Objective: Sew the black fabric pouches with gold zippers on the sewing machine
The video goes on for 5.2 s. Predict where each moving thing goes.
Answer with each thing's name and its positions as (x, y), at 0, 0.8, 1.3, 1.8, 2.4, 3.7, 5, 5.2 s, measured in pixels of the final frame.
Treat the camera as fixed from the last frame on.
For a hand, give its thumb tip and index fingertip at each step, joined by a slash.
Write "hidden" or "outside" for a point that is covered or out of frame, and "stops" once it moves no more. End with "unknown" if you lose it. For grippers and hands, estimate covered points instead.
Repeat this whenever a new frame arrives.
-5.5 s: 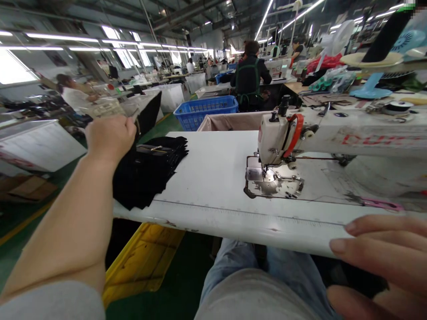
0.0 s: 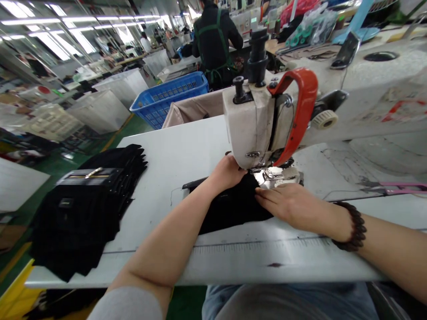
black fabric pouch with gold zipper: (230, 204) (228, 204) (227, 204) (225, 205) (227, 199) (218, 184) stops
left hand: (245, 167)/(250, 165) (245, 170)/(250, 163) (246, 171)/(250, 164) (246, 169)/(250, 164) (245, 164)/(252, 161) (233, 172)/(237, 176) (254, 202)/(257, 197) (254, 204)/(257, 198)
right hand: (267, 200)/(255, 199) (266, 206)/(254, 202) (267, 206)/(255, 203) (265, 203)/(253, 201) (263, 198)/(252, 196) (283, 193)/(276, 182) (263, 210)/(265, 211) (264, 214)/(264, 210)

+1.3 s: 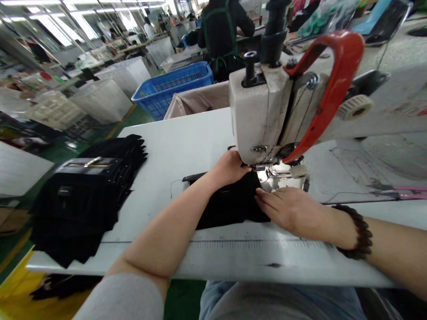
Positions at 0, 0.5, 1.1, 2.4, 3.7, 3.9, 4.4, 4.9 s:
black fabric pouch with gold zipper: (227, 201) (225, 201) (227, 196) (218, 180) stops
left hand: (248, 168)/(253, 161) (248, 166)/(253, 161) (248, 161)/(255, 158) (235, 168)/(239, 172) (255, 200)/(259, 196) (256, 202)/(258, 196) stops
right hand: (269, 205)/(256, 201) (267, 202)/(254, 199) (265, 197)/(253, 194) (286, 193)/(280, 181) (265, 209)/(266, 210) (265, 213)/(265, 209) (269, 216)/(275, 216) (267, 201)/(265, 200)

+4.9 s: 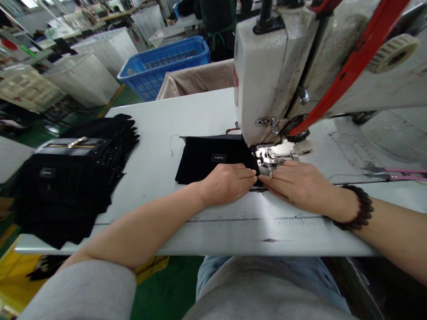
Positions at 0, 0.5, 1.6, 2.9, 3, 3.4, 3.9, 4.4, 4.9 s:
black fabric pouch with gold zipper: (216, 160) (217, 160) (217, 161) (212, 140) (210, 137) (239, 210) (241, 203) (238, 204) (238, 207)
left hand: (256, 185)/(257, 181) (255, 185)/(258, 181) (252, 187)/(256, 182) (245, 157)/(248, 158) (243, 152)/(245, 154) (242, 200)/(244, 180) (259, 263)/(263, 202) (235, 241)/(254, 217) (252, 255)/(266, 244)
right hand: (265, 182)/(263, 182) (269, 188)/(265, 188) (266, 187)/(265, 190) (260, 176)/(255, 168) (260, 176)/(255, 169) (262, 176)/(260, 172) (266, 182)/(261, 176) (275, 194)/(260, 186) (280, 265)/(268, 253)

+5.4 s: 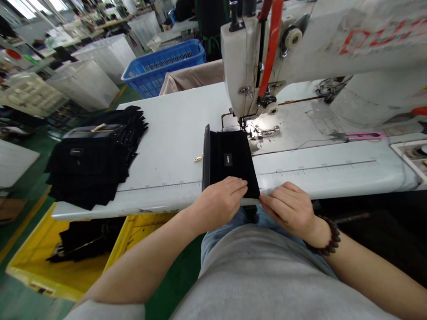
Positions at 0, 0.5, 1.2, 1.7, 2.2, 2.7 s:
black fabric pouch with gold zipper: (230, 163) (229, 161) (228, 152) (225, 136) (223, 125) (219, 118)
left hand: (245, 198)/(250, 189) (247, 199)/(251, 188) (243, 186)/(249, 179) (238, 163)/(244, 159) (234, 148)/(240, 145) (233, 143)/(239, 137)
right hand: (265, 200)/(263, 206) (265, 199)/(255, 193) (262, 184)/(255, 186) (253, 168)/(248, 163) (251, 156)/(245, 149) (247, 150)/(245, 139)

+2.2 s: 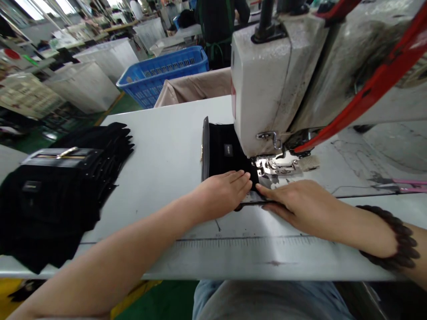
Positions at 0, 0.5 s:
black fabric pouch with gold zipper: (228, 156) (223, 145)
left hand: (243, 192)/(250, 183) (240, 179)/(248, 169)
right hand: (265, 202)/(255, 188) (259, 191)/(256, 174)

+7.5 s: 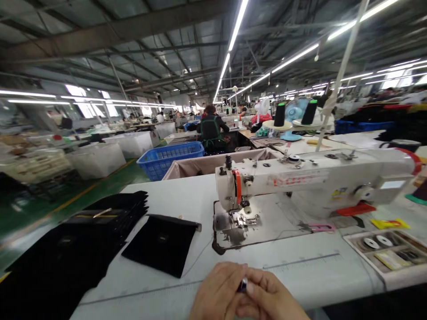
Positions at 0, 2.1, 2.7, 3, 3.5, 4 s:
metal bobbin case: (244, 285) (229, 268) (271, 258) (265, 256) (260, 252) (263, 255)
empty metal bobbin: (245, 285) (282, 225) stops
left hand: (242, 294)/(251, 268) (230, 274)/(235, 262) (278, 265)/(277, 251) (274, 264)/(268, 253) (261, 257)/(259, 247) (267, 258)/(264, 246)

